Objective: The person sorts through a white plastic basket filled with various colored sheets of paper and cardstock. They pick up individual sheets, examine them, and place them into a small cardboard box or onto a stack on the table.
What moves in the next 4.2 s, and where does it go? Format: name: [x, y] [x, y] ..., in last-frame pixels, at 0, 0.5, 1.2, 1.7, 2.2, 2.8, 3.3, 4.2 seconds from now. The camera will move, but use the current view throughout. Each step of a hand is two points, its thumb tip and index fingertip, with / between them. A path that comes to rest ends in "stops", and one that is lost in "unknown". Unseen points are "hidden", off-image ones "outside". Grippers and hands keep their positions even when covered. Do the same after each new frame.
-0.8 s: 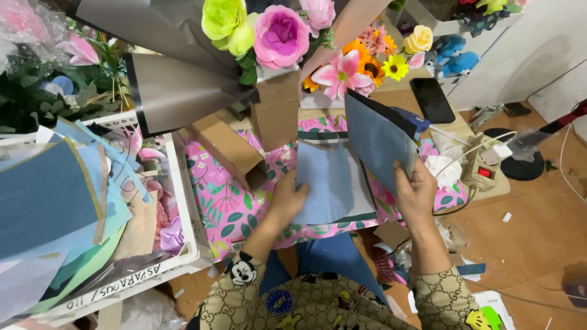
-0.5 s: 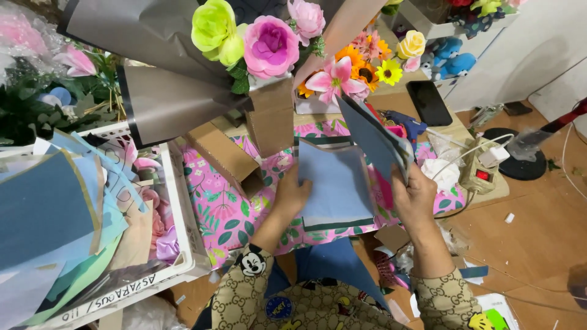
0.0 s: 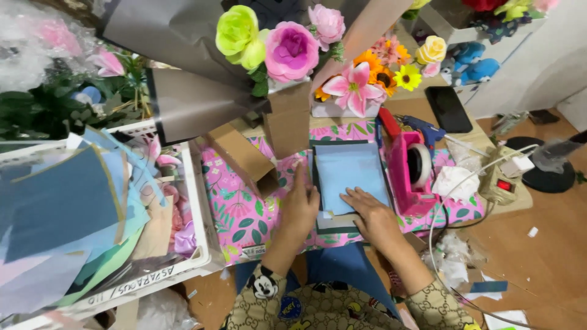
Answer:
dark blue gold-edged sheet: [62, 204] [62, 204] [91, 202] [103, 201] [83, 196] [230, 198] [320, 223] [259, 238]
left hand: [316, 189]/[304, 164] [170, 213]/[159, 205] [165, 208]/[124, 189] [171, 206]/[132, 190] [102, 197]/[109, 211] [277, 228]/[282, 229] [295, 247]/[264, 230] [240, 277]/[246, 279]
right hand: [356, 220]/[342, 197] [334, 222]/[325, 204] [319, 228]/[308, 219] [316, 233]/[304, 222] [312, 234]/[299, 224] [284, 225]/[282, 192] [345, 209]/[341, 206] [339, 210]/[336, 189]

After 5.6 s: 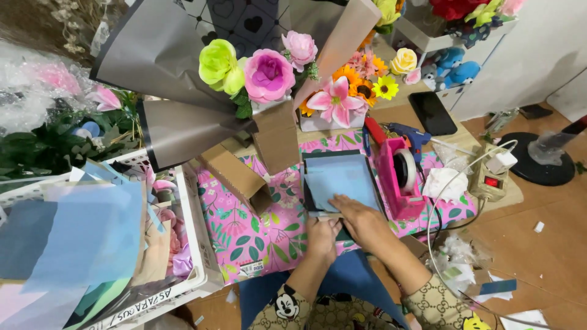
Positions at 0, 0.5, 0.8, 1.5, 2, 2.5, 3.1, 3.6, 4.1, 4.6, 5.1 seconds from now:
bunch of paper sheets with light blue top: [340, 183] [340, 182] [340, 182] [340, 182] [340, 182] [334, 186] [345, 176] [388, 149] [337, 161] [328, 184] [328, 184]
light blue sheet with pale metallic edge: [90, 229] [90, 229] [90, 229] [120, 252] [301, 223] [235, 246] [258, 248] [339, 190] [314, 200] hidden hidden
dark blue gold-edged square sheet: [26, 237] [26, 237] [26, 237] [26, 237] [26, 237] [26, 237] [26, 237] [26, 237] [26, 237] [26, 237] [54, 239]
left hand: [332, 209]/[329, 198] [322, 242]/[315, 224] [175, 252]/[156, 229] [166, 259]/[163, 259] [287, 257]/[235, 235] [236, 288]/[227, 276] [255, 288]/[251, 274] [309, 218]/[307, 205] [310, 210]/[297, 193] [273, 238]/[273, 227] [110, 259]/[108, 257]
right hand: [345, 216]/[331, 201] [335, 235]/[328, 205] [320, 224]/[311, 212] [279, 261]/[266, 222] [327, 226]/[325, 218] [323, 237]/[319, 202] [361, 197]/[354, 180] [399, 183]/[395, 181] [345, 197]/[334, 183] [323, 227]/[314, 200] [305, 231]/[294, 220]

